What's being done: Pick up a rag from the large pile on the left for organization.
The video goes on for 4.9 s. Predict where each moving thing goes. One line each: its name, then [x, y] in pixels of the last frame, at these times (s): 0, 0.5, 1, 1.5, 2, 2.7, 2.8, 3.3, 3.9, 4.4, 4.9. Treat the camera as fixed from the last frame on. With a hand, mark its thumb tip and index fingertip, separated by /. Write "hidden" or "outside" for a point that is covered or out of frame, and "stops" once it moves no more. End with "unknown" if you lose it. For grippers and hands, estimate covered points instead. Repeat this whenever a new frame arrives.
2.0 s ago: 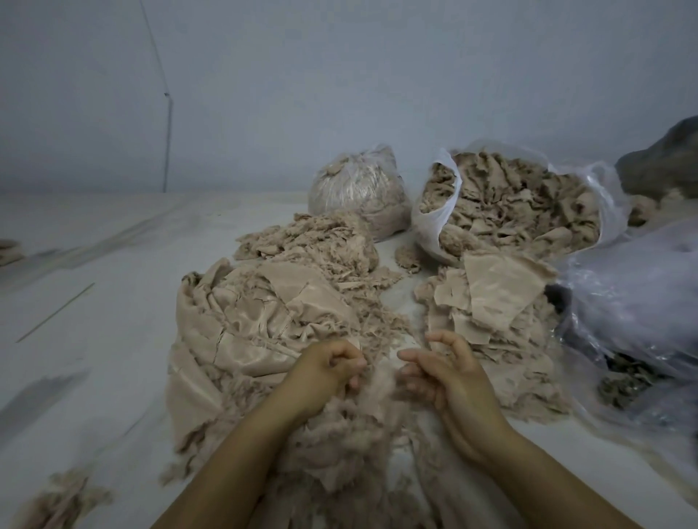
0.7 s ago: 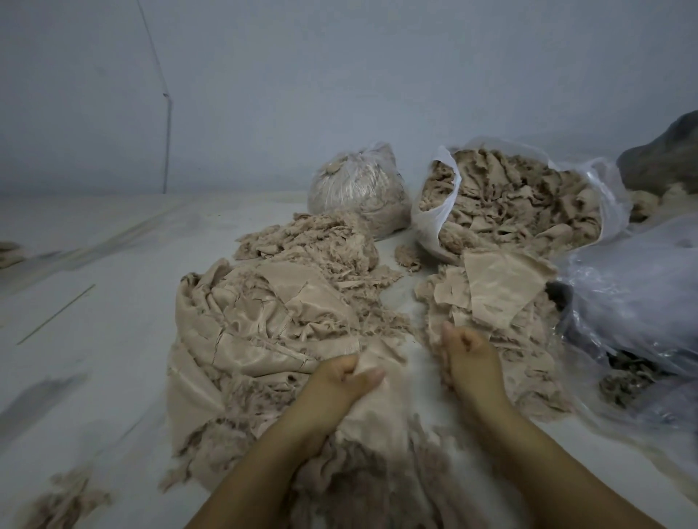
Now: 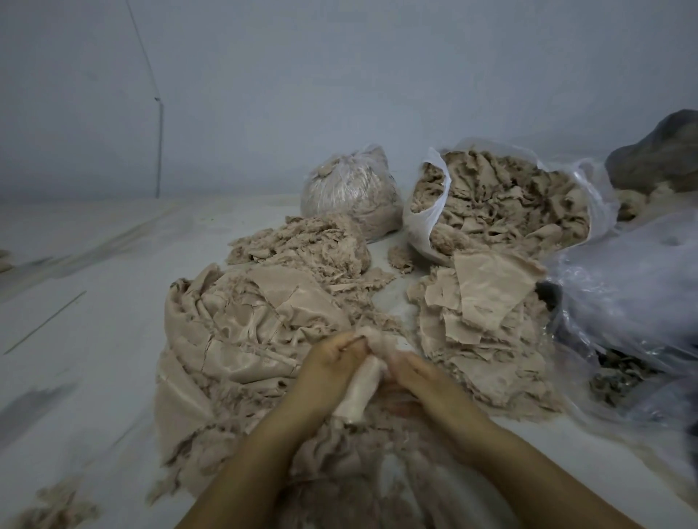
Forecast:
beige satin rag: [365, 376] [471, 288] [485, 289] [485, 289] [485, 289] [485, 289] [485, 289] [485, 289] [485, 289] [485, 289] hidden
beige satin rag: hidden hidden [289, 435] [331, 402] [363, 395] [362, 361] [334, 354] [389, 350] [425, 305] [430, 296] [486, 278]
left hand: [362, 339]/[377, 345] [360, 341]/[355, 374] [282, 477]/[313, 411] [301, 386]/[299, 377] [332, 339]/[346, 362] [343, 330]/[355, 328] [324, 321]/[339, 327] [350, 330]/[363, 361] [417, 339]/[415, 350] [373, 320]/[372, 341] [339, 405]/[334, 403]
right hand: [383, 360]/[366, 369] [470, 241]/[462, 268] [377, 358]/[378, 360] [359, 356]/[364, 383] [357, 353]/[360, 357] [386, 327]/[399, 348] [408, 332]/[421, 360] [398, 304]/[402, 324] [398, 258]/[399, 263] [424, 252]/[423, 258] [376, 386]/[374, 356]

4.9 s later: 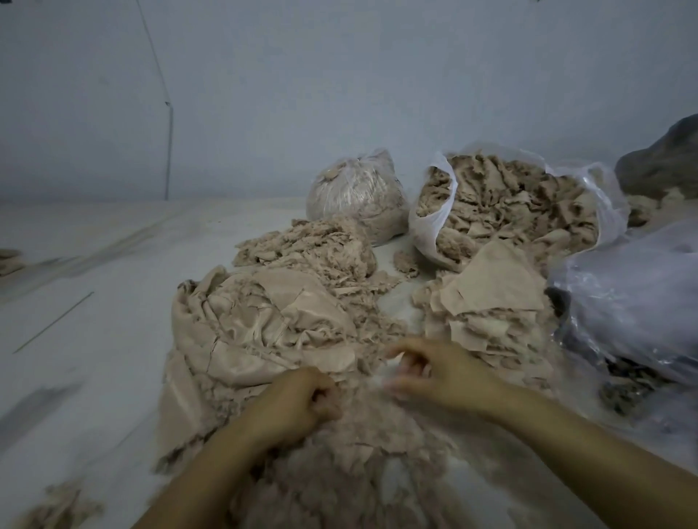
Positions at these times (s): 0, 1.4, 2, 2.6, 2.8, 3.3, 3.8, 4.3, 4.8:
beige satin rag: hidden [361, 404] [360, 397] [350, 401] [397, 378] [377, 401] [388, 365] [463, 328] [483, 291]
left hand: [343, 407]/[338, 405] [357, 369]/[362, 371] [347, 330]/[345, 365] [363, 337]/[371, 347] [303, 314]/[314, 314] [380, 350]/[373, 365] [376, 334]/[400, 356] [409, 338]/[390, 311] [417, 393]/[413, 387]
right hand: [381, 389]/[379, 358] [370, 357]/[366, 353] [392, 339]/[391, 353] [360, 378]/[376, 393] [393, 350]/[396, 376] [386, 348]/[386, 359] [395, 302]/[393, 314] [429, 286]/[425, 295] [488, 265]/[489, 254]

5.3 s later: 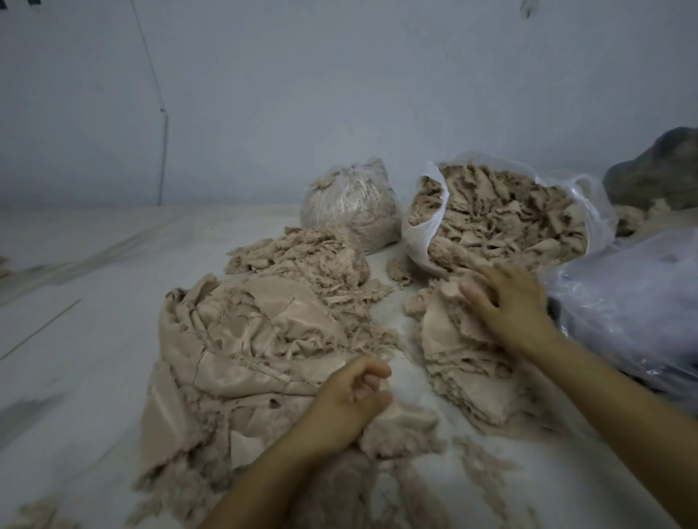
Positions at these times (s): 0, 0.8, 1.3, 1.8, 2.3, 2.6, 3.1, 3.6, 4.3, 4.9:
beige satin rag: [398, 420] [360, 412] [356, 395] [487, 301] stops
frayed beige fabric scrap: hidden hidden hidden hidden hidden [336, 458] [338, 416] [348, 378] hidden hidden
beige satin rag: hidden hidden hidden hidden hidden hidden hidden hidden [333, 436] [356, 428]
left hand: [390, 391]/[391, 376] [353, 359]/[354, 373] [345, 338]/[352, 356] [330, 408]/[334, 405] [328, 361]/[331, 358] [336, 427]/[328, 438] [300, 378]/[304, 395] [325, 329]/[328, 344] [350, 395]/[347, 382] [344, 379]/[359, 383]
right hand: [459, 281]/[471, 267] [352, 372]/[365, 389] [364, 359]/[377, 380] [382, 399]/[384, 398] [332, 454]/[330, 447] [352, 433]/[358, 449] [338, 398]/[340, 394] [357, 362]/[355, 382] [353, 359]/[333, 362] [373, 398]/[376, 404]

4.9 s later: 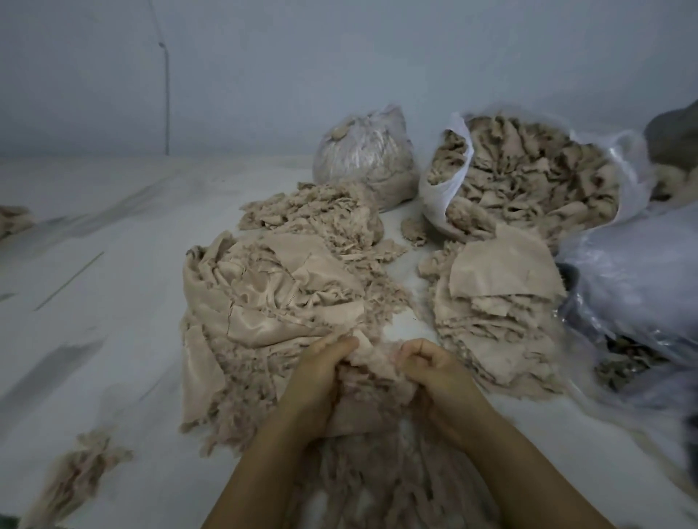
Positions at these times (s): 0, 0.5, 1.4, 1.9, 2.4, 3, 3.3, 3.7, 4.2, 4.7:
beige satin rag: [371, 387] [375, 370] [438, 340] [482, 258] [506, 256] [506, 256] [506, 256] [506, 256] hidden hidden
beige satin rag: hidden hidden hidden hidden [367, 367] [424, 343] [404, 312] [429, 295] [504, 256] [504, 256]
left hand: [360, 340]/[374, 345] [366, 332]/[379, 328] [366, 306]/[376, 323] [366, 289]/[368, 312] [332, 277]/[346, 286] [345, 302]/[343, 327] [399, 327]/[405, 324] [381, 317]/[370, 349] [353, 378]/[360, 341] [317, 316]/[324, 338]
right hand: [386, 358]/[390, 365] [382, 336]/[383, 348] [429, 298]/[416, 308] [491, 213]/[503, 235] [383, 341]/[397, 357] [456, 303]/[444, 320] [439, 294]/[425, 299] [451, 256]/[445, 260] [354, 385]/[363, 359] [401, 335]/[415, 335]

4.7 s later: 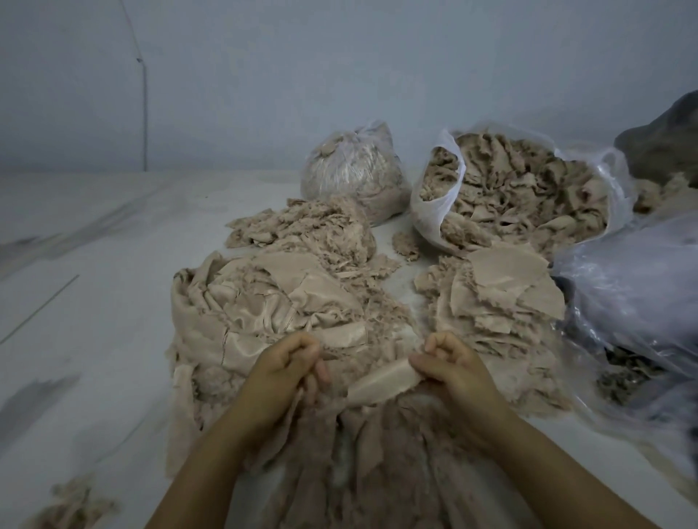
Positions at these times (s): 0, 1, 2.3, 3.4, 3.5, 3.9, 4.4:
beige satin rag: [384, 382] [383, 393] [403, 357] [507, 269] stops
beige satin rag: hidden hidden hidden [402, 410] [397, 390] [404, 390] [408, 389]
left hand: [321, 340]/[329, 364] [387, 359]/[393, 366] [373, 313]/[398, 350] [388, 322]/[401, 330] [371, 319]/[381, 320] [400, 336]/[408, 357] [412, 332]/[420, 346]
right hand: [407, 355]/[423, 355] [405, 372]/[403, 380] [413, 321]/[394, 330] [379, 363]/[395, 376] [384, 370]/[405, 384] [392, 346]/[411, 354] [382, 365]/[398, 350]

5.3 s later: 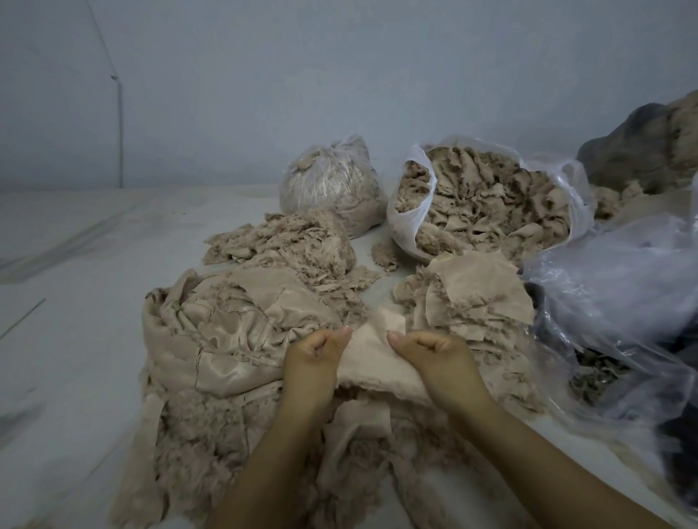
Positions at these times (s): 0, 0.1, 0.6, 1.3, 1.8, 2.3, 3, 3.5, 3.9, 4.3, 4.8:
beige satin rag: [376, 358] [365, 357] [401, 348] [479, 286] [479, 286] [479, 286] [479, 286] [479, 286] [479, 286] [479, 286] hidden
beige satin rag: [354, 431] [354, 431] [354, 431] [355, 410] [375, 411] [423, 363] [365, 385] [368, 399] [331, 404] [381, 375] [478, 290]
left hand: [350, 327]/[359, 344] [336, 319]/[347, 329] [366, 311]/[370, 334] [358, 357]/[367, 374] [321, 326]/[336, 352] [325, 335]/[339, 379] [357, 333]/[367, 341] [380, 368]/[380, 386] [346, 361]/[349, 386] [356, 339]/[364, 365] [330, 404]/[337, 411]
right hand: [387, 330]/[398, 364] [393, 350]/[401, 385] [410, 312]/[402, 307] [369, 379]/[365, 381] [389, 351]/[385, 374] [434, 319]/[417, 330] [374, 355]/[363, 375] [396, 338]/[401, 354] [405, 354]/[407, 358] [395, 339]/[396, 360] [363, 370]/[372, 369]

